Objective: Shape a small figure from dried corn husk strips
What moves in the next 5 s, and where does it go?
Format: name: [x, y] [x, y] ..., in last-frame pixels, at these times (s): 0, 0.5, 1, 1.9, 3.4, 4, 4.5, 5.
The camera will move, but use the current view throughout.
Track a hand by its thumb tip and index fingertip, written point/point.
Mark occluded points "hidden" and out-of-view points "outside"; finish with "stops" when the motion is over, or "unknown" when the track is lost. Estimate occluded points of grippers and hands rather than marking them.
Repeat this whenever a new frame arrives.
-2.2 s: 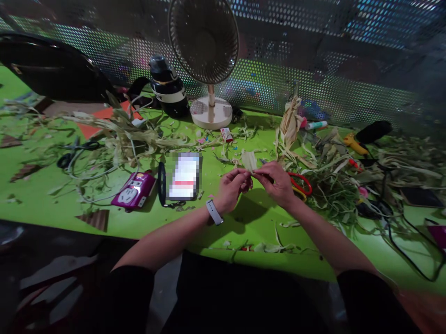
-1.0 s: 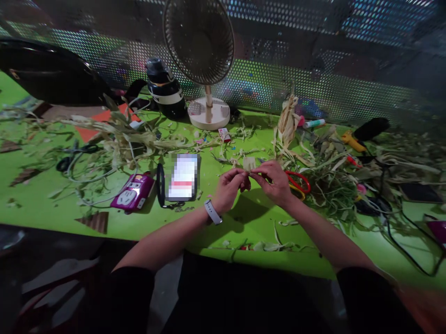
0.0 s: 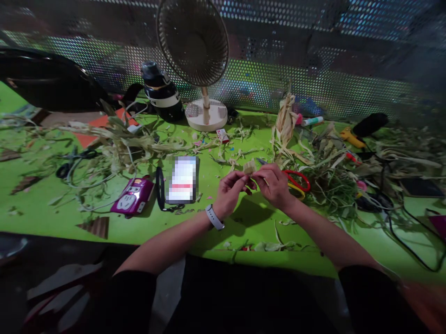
small corn husk strip: [249, 170] [250, 168] [250, 171] [250, 171] [249, 173] [251, 201] [253, 200] [236, 186]
left hand: [249, 177]/[248, 179] [249, 176]/[248, 178] [251, 175]/[246, 174] [250, 174]/[243, 177] [252, 174]/[247, 177] [252, 203]/[248, 209] [253, 201]/[250, 202] [239, 177]/[238, 177]
right hand: [254, 177]/[253, 177] [252, 173]/[256, 173] [252, 174]/[257, 171] [252, 172]/[256, 172] [254, 174]/[253, 180] [250, 199]/[253, 204] [258, 190]/[258, 195] [288, 190]/[291, 181]

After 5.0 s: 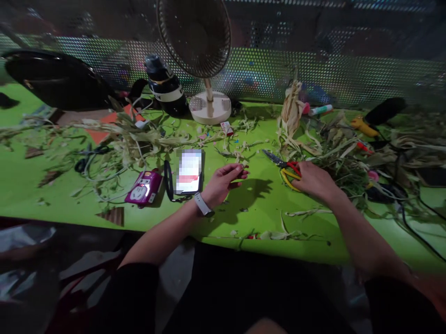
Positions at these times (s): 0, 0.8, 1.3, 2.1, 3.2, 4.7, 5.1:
small corn husk strip: [240, 176] [265, 188] [266, 192] [264, 190] [259, 186] [262, 190] [262, 191]
left hand: [244, 167]/[242, 168] [260, 195]/[262, 185] [261, 199]/[265, 192] [261, 195]/[262, 191] [258, 188]/[254, 186] [260, 195]/[261, 187] [262, 195]/[261, 192]
right hand: [294, 181]/[297, 172] [266, 194]/[264, 199] [268, 196]/[265, 199] [267, 194]/[264, 195] [261, 189]/[263, 193] [262, 192]/[262, 197] [264, 191]/[265, 201]

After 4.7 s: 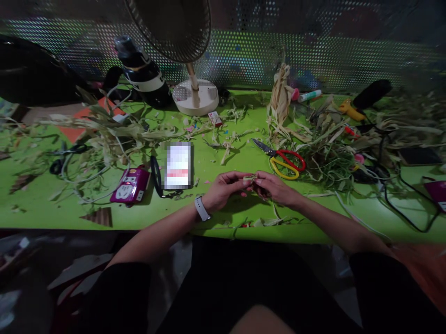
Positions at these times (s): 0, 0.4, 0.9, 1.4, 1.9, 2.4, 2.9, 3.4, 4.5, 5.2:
small corn husk strip: [252, 179] [252, 180] [252, 184] [253, 188] [234, 169] [226, 157] [225, 153] [227, 155] [225, 160] [238, 168]
red and yellow handled scissors: [281, 160] [281, 160] [281, 160] [281, 160] [277, 157] [281, 157] [267, 178] [262, 183] [273, 163] [270, 149]
left hand: [250, 185]/[251, 177] [252, 184]/[251, 181] [252, 185]/[251, 187] [251, 189]/[251, 190] [234, 164]/[233, 166] [228, 159]/[227, 161] [224, 157]/[225, 157] [228, 160]/[229, 160] [225, 155]/[226, 158] [236, 168]/[239, 168]
right hand: [252, 181]/[253, 187] [254, 180]/[256, 191] [254, 183]/[261, 191] [253, 188]/[260, 195] [283, 169]/[288, 160] [284, 165]/[288, 161] [264, 195]/[265, 179] [260, 197]/[259, 183] [277, 164]/[282, 160] [239, 168]/[243, 175]

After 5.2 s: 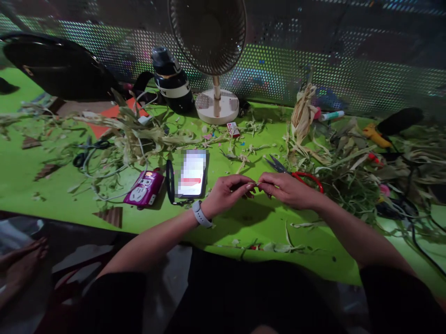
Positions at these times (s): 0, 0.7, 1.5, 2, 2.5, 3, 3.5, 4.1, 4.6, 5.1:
small corn husk strip: [256, 186] [266, 164] [280, 170] [282, 172] [279, 175] [285, 167] [285, 169] [283, 169] stops
small knotted corn husk figure: [243, 161] [243, 161] [267, 175] [272, 173] [271, 178] [274, 169] [275, 172] [271, 173] [269, 172] [272, 174]
left hand: [255, 188]/[257, 187] [239, 167]/[244, 155] [262, 186]/[274, 170] [274, 187]/[277, 173] [276, 179]/[271, 177] [275, 181]/[279, 170] [278, 181]/[284, 175] [273, 181]/[277, 171] [273, 179]/[274, 171] [278, 182]/[275, 173]
right hand: [257, 186]/[260, 193] [272, 169]/[272, 175] [286, 173]/[282, 178] [290, 177]/[285, 183] [286, 177]/[280, 183] [297, 167]/[289, 175] [297, 168]/[289, 174] [291, 174]/[284, 179] [284, 176]/[280, 181] [286, 178]/[280, 181]

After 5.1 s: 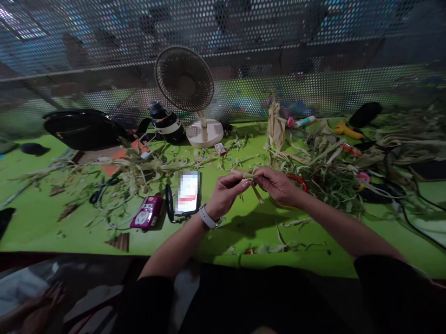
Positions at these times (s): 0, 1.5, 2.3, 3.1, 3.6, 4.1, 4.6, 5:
left hand: [249, 184]/[248, 178] [255, 183]/[256, 177] [254, 181]/[256, 183] [252, 181]/[253, 167] [250, 177]/[248, 190] [246, 178]/[244, 189] [257, 195]/[253, 177] [253, 193]/[252, 185]
right hand: [256, 180]/[254, 184] [256, 168]/[260, 176] [254, 168]/[254, 172] [260, 162]/[261, 166] [258, 165]/[259, 169] [256, 169]/[260, 173] [260, 164]/[261, 167] [255, 169]/[253, 174]

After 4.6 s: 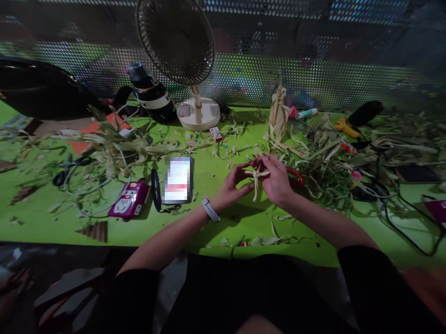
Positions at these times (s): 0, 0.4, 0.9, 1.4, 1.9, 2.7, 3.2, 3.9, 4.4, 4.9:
small corn husk strip: hidden hidden hidden hidden hidden [255, 164] [255, 175] hidden hidden hidden
small knotted corn husk figure: [256, 176] [250, 177] [251, 178] [252, 185] [251, 184] [243, 178] [250, 180] [248, 176] [250, 175] [251, 179]
left hand: [256, 189]/[252, 169] [253, 186]/[251, 178] [252, 185]/[251, 182] [254, 186]/[254, 183] [253, 189]/[257, 186] [246, 186]/[253, 173] [248, 182]/[246, 170] [246, 176]/[249, 175] [246, 177]/[248, 176] [253, 190]/[253, 178]
right hand: [262, 156]/[262, 159] [257, 160]/[253, 166] [253, 164]/[253, 171] [253, 170]/[249, 172] [253, 170]/[250, 173] [263, 168]/[258, 175] [260, 171]/[259, 178] [256, 175]/[255, 184] stops

